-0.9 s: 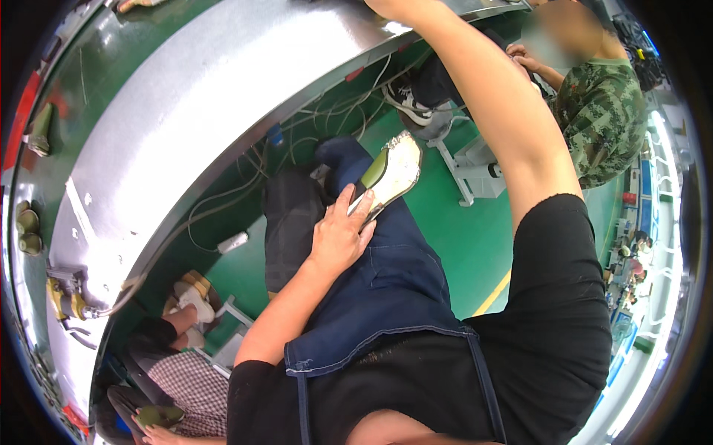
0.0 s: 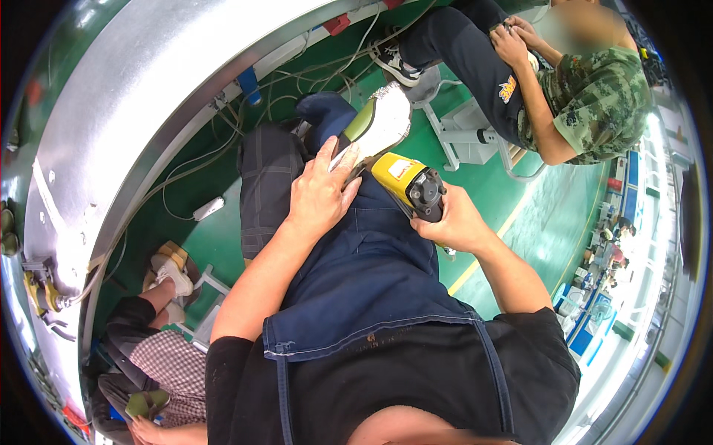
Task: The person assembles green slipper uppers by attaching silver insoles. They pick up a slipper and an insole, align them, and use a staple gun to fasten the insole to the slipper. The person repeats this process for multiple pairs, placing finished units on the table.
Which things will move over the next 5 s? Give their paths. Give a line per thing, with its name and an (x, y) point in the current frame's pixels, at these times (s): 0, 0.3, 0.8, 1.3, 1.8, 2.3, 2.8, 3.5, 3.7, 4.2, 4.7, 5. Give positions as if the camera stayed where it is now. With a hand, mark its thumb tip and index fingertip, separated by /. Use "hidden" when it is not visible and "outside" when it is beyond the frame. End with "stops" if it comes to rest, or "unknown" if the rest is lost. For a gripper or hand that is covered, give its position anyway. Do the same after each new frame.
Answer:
green shoe last with slipper and silver insole: (371, 129) (372, 127) (369, 121) (368, 122) (354, 197) (357, 191) (299, 185) (329, 215) (338, 222) (340, 226) (329, 235) (93, 239)
yellow and black pneumatic staple gun: (410, 187) (406, 188) (404, 166) (403, 162) outside hidden hidden hidden hidden hidden outside outside
left hand: (355, 183)/(356, 148) (353, 182)/(355, 148) (355, 180)/(356, 148) (353, 181)/(355, 151) (328, 182)/(295, 140) (355, 175)/(348, 168) (329, 187)/(252, 128) (359, 237)/(307, 160) (358, 238)/(313, 160) (341, 207)/(312, 164) (354, 238)/(304, 169) unknown
right hand: (416, 224)/(412, 195) (413, 222)/(412, 198) (405, 207)/(412, 190) (404, 200)/(409, 178) outside outside (304, 9)/outside (364, 255)/(370, 236) (359, 221)/(342, 179) (347, 211)/(315, 166) (336, 235)/(300, 172) (311, 130)/(286, 33)

